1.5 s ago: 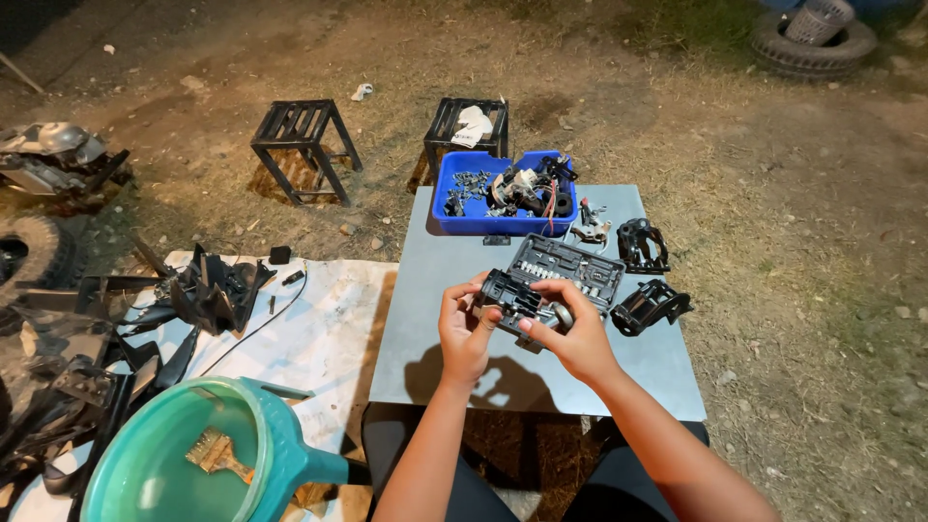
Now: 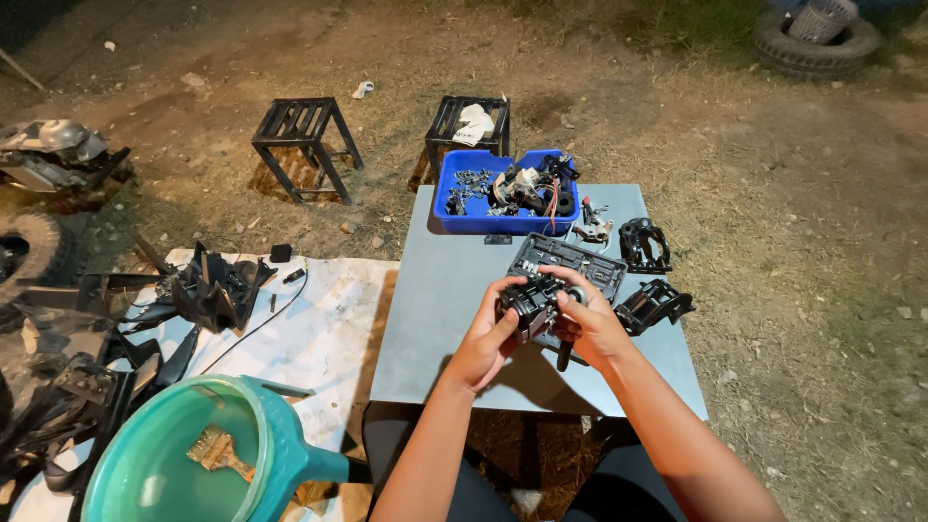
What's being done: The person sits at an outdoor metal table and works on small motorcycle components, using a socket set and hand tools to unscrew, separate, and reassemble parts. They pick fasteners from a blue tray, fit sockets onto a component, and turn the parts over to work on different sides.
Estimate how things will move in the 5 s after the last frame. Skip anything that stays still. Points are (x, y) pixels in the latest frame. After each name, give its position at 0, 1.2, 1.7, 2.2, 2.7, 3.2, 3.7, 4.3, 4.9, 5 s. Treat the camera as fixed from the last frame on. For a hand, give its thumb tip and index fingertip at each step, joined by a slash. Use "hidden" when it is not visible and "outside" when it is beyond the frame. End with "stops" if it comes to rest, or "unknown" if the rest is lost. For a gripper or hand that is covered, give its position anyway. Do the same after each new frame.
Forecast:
ratchet wrench with red and black handle: (566, 344) (572, 350) (575, 315) (573, 314) (574, 313) (573, 326) (570, 332) stops
left hand: (515, 307)/(522, 280) (520, 308)/(516, 288) (524, 311)/(530, 280) (520, 310)/(528, 283) (520, 316)/(529, 281) (516, 329)/(525, 296) (515, 337)/(502, 292) (514, 336)/(496, 293) stops
right hand: (558, 293)/(545, 272) (555, 304)/(548, 287) (544, 311)/(550, 287) (544, 314)/(552, 288) (541, 314)/(552, 290) (537, 330)/(550, 301) (534, 337)/(550, 304) stops

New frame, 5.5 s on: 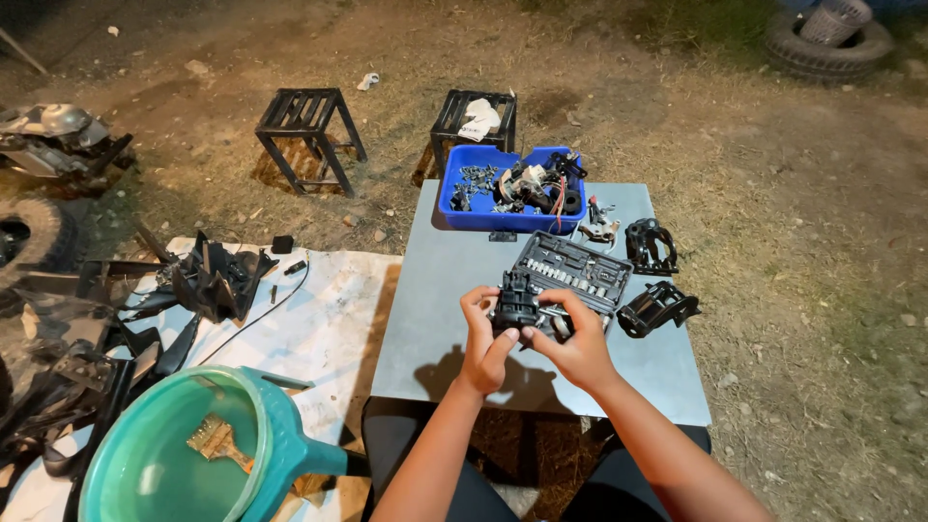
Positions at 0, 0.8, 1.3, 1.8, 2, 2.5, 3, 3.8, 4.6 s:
black plastic and metal motorcycle component: (516, 304) (473, 316) (445, 314) (436, 313) (440, 321) stops
ratchet wrench with red and black handle: (560, 329) (526, 329) (516, 340) (522, 350) (532, 352) (557, 342) (610, 340) (600, 346) (581, 353)
small chrome socket bit: hidden (503, 319) (480, 318) (485, 321) (499, 320) hidden hidden (506, 294) hidden
left hand: (510, 331)/(493, 290) (478, 322)/(458, 299) (456, 316)/(439, 296) (492, 331)/(481, 314) (503, 326)/(494, 321) (530, 329)/(528, 323) (489, 298)/(490, 303) (514, 295)/(519, 278) (559, 322)/(551, 327)
right hand: (528, 332)/(540, 303) (496, 333)/(499, 315) (508, 302)/(489, 299) (513, 309)/(496, 307) (522, 308)/(509, 307) (535, 317)/(539, 326) (605, 292)/(610, 304) (597, 293)/(592, 300) (566, 315)/(556, 312)

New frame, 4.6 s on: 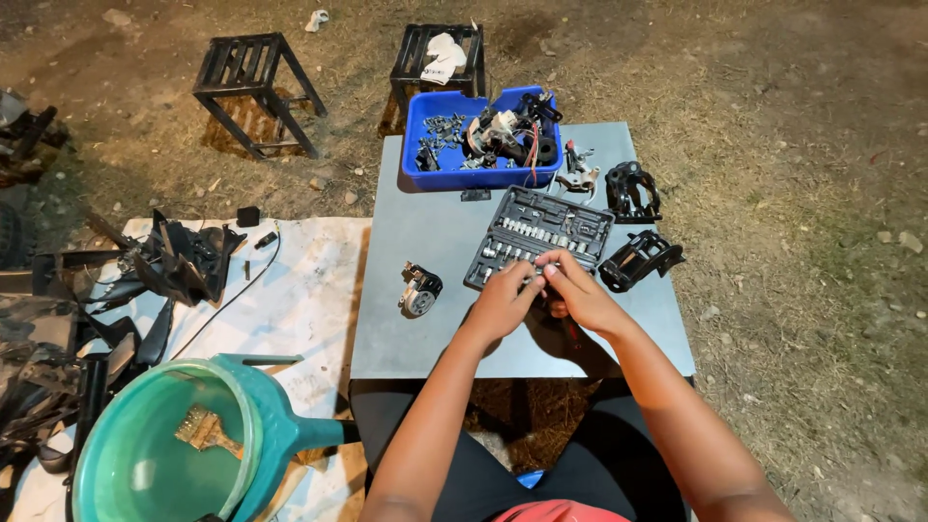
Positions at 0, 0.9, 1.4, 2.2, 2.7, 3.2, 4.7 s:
black plastic and metal motorcycle component: (420, 290) (420, 290) (420, 290) (420, 290) (420, 290) (420, 290) (421, 270)
ratchet wrench with red and black handle: (567, 309) (594, 301) (560, 299) (558, 304) (555, 309) (547, 299) (535, 272)
left hand: (542, 280)/(534, 285) (517, 254)/(506, 258) (524, 283)/(524, 267) (523, 283)/(514, 276) (530, 286)/(526, 281) (527, 273)/(526, 268) (441, 273)/(416, 256)
right hand: (549, 271)/(539, 268) (609, 245)/(589, 256) (565, 264)/(536, 251) (559, 278)/(557, 269) (554, 279)/(556, 273) (547, 276)/(533, 285) (476, 209)/(473, 191)

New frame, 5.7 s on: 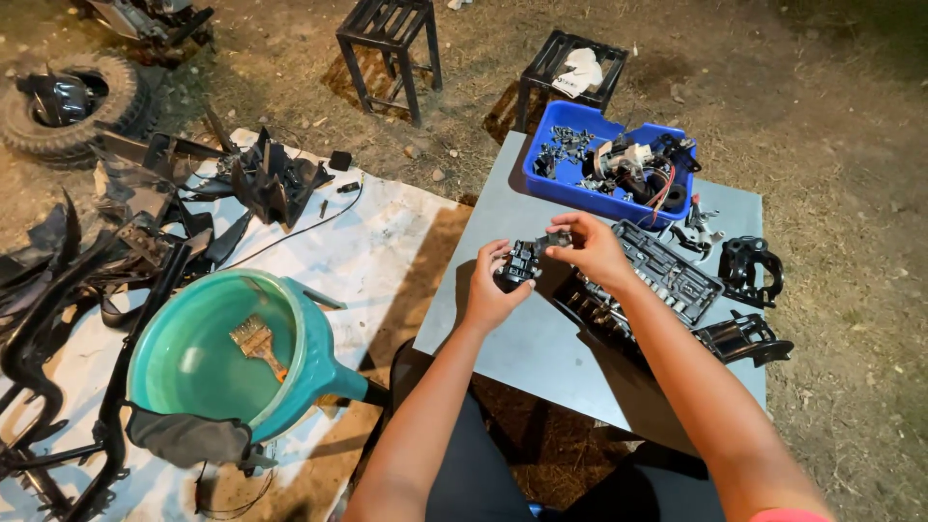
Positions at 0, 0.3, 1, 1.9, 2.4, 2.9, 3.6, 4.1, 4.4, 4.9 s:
small flat black cover plate: (555, 241) (558, 234) (528, 267) (544, 271) (555, 268) (554, 264) (541, 264) stops
left hand: (533, 283)/(505, 241) (521, 283)/(510, 242) (511, 275)/(514, 252) (524, 279)/(525, 260) (524, 278)/(526, 260) (534, 281)/(525, 260) (534, 279)/(525, 259) (537, 279)/(523, 255) (538, 281)/(525, 255) (530, 273)/(526, 253)
right hand: (550, 254)/(552, 224) (553, 249)/(552, 221) (543, 280)/(527, 271) (538, 295)/(534, 274) (559, 285)/(547, 261) (562, 268)/(557, 273) (548, 270)/(548, 268) (550, 267)/(542, 262) (549, 270)/(543, 264) (555, 268)/(551, 263)

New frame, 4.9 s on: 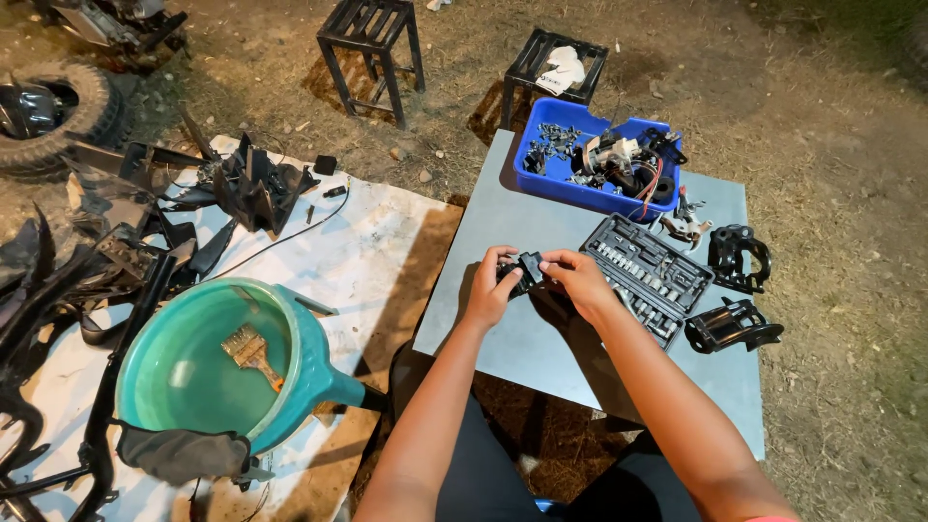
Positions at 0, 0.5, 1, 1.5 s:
right hand: (542, 266)/(538, 260) (539, 265)/(536, 264) (534, 270)/(526, 273) (528, 273)/(525, 274)

